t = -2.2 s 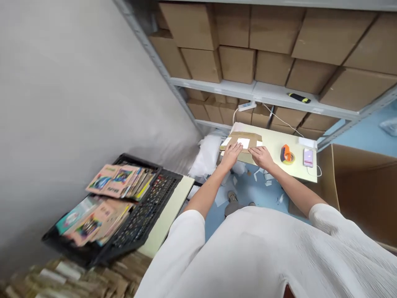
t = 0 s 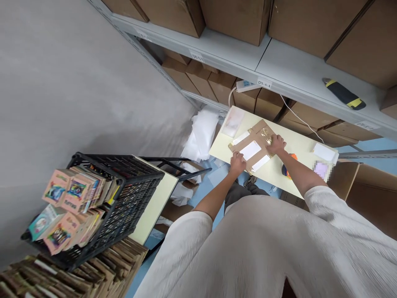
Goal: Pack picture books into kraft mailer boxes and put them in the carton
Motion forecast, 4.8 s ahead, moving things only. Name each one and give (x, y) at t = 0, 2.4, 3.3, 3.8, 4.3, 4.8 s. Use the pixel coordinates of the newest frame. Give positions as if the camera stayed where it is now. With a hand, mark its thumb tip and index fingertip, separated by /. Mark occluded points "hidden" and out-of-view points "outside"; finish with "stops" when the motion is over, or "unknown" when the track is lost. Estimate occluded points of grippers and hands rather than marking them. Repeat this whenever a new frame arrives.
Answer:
small kraft mailer box with white labels: (254, 147) (264, 137) (264, 143) (267, 142) stops
left hand: (243, 163)/(244, 155) (243, 124)/(243, 121) (251, 129)/(250, 125) (251, 132)/(252, 128) (250, 134)/(255, 129) (251, 131)/(255, 133)
right hand: (267, 147)/(271, 137) (289, 145)/(289, 143) (284, 146)/(292, 141) (280, 150)/(293, 137) (278, 153)/(294, 136) (286, 144)/(298, 137)

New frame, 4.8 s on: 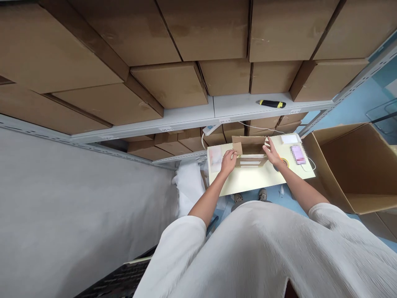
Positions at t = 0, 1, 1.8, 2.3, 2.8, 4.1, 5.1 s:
small kraft mailer box with white labels: (250, 152) (251, 156) (253, 163) stops
orange and blue tape dispenser: (283, 162) (283, 162) (283, 162) (283, 162) (280, 158) (263, 149) (268, 150)
left hand: (235, 153)/(238, 153) (239, 154)/(235, 146) (242, 161)/(240, 152) (248, 165)/(248, 157) (252, 168)/(253, 159) (250, 166)/(252, 161) (249, 167)/(251, 162)
right hand: (263, 146)/(267, 136) (261, 148)/(261, 145) (263, 154)/(262, 150) (258, 158)/(260, 149) (276, 164)/(276, 162) (268, 149)/(265, 149) (272, 158)/(270, 151)

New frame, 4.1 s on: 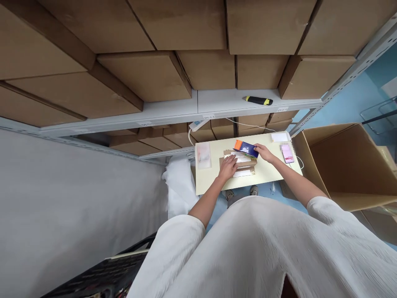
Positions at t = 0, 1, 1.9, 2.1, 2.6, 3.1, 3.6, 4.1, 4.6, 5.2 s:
orange and blue tape dispenser: (246, 149) (252, 150) (248, 152) (244, 153) (242, 151) (243, 154) (241, 154) (242, 154) (241, 154) (265, 151)
left hand: (237, 165)/(239, 160) (235, 166)/(239, 161) (237, 153)/(230, 150) (233, 154)/(225, 151) (221, 153)/(211, 150) (218, 158)/(211, 156) (223, 161)/(220, 157) (224, 161)/(222, 156) (234, 165)/(232, 149) (232, 166)/(232, 149)
right hand: (254, 148)/(251, 149) (258, 158)/(257, 150) (257, 158)/(254, 152) (255, 159)/(252, 153) (255, 157)/(252, 151) (255, 158)/(252, 152) (255, 158)/(251, 152) (254, 158)/(251, 153) (254, 160)/(249, 153) (276, 157)/(272, 151)

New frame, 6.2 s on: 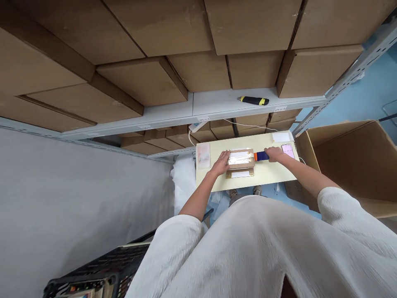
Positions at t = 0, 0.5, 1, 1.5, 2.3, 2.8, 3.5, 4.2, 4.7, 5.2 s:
small kraft mailer box with white labels: (241, 162) (241, 163) (241, 162) (241, 163) (240, 163) (239, 162) (238, 150) (239, 157) (237, 151) (236, 153)
orange and blue tape dispenser: (262, 156) (261, 160) (271, 153) stops
left hand: (231, 167)/(231, 151) (230, 167)/(232, 151) (230, 167)/(232, 152) (231, 167)/(232, 152) (230, 168)/(232, 154) (237, 156)/(228, 149) (225, 147)/(226, 145) (227, 157)/(222, 150) (220, 148)/(217, 145) (224, 156)/(225, 149)
right hand: (271, 161)/(266, 155) (266, 164)/(263, 157) (272, 152)/(273, 156) (273, 157)/(276, 155) (271, 162)/(274, 157) (242, 155)/(251, 147) (255, 146)/(257, 141) (254, 154)/(256, 152) (258, 146)/(257, 144) (254, 152)/(254, 149)

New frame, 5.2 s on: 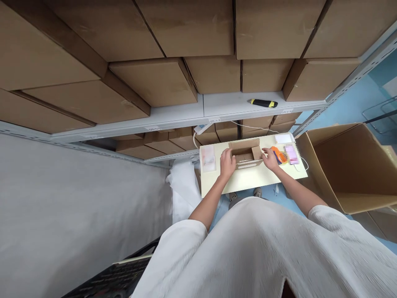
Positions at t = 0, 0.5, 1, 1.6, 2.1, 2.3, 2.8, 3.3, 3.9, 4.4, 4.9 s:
pink picture book in translucent wrap: (208, 159) (208, 159) (208, 159) (208, 159) (208, 158) (209, 159) (209, 158) (209, 158) (211, 138) (249, 148) (246, 156)
left hand: (233, 156)/(233, 149) (238, 166)/(237, 157) (239, 170)/(238, 156) (230, 162)/(231, 155) (203, 160)/(198, 156) (206, 159)/(198, 154) (208, 163)/(202, 156) (208, 162)/(203, 158) (208, 149)/(206, 145) (241, 150)/(244, 148) (230, 150)/(233, 144)
right hand: (262, 152)/(260, 150) (250, 159)/(252, 159) (256, 165)/(255, 148) (256, 165)/(254, 147) (256, 165)/(256, 147) (257, 166)/(256, 147) (257, 167)/(256, 147) (259, 166)/(256, 145) (257, 165)/(254, 147) (257, 165)/(261, 145) (262, 156)/(266, 144)

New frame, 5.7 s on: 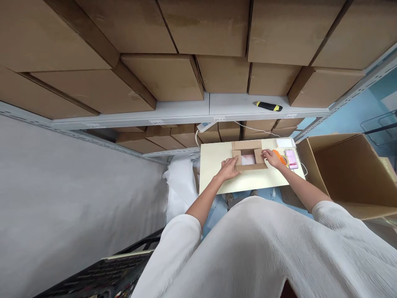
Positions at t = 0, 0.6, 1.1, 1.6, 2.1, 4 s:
orange and blue tape dispenser: (280, 157) (280, 157) (280, 157) (276, 157) (275, 158) (263, 149)
left hand: (240, 172)/(239, 157) (237, 160)/(232, 145) (239, 164)/(245, 157) (242, 165)/(245, 158) (242, 165)/(244, 158) (252, 149)/(248, 148)
right hand: (263, 150)/(261, 153) (263, 142)/(263, 139) (259, 158)/(257, 154) (275, 160)/(276, 159) (274, 163)/(276, 162) (268, 158)/(268, 151)

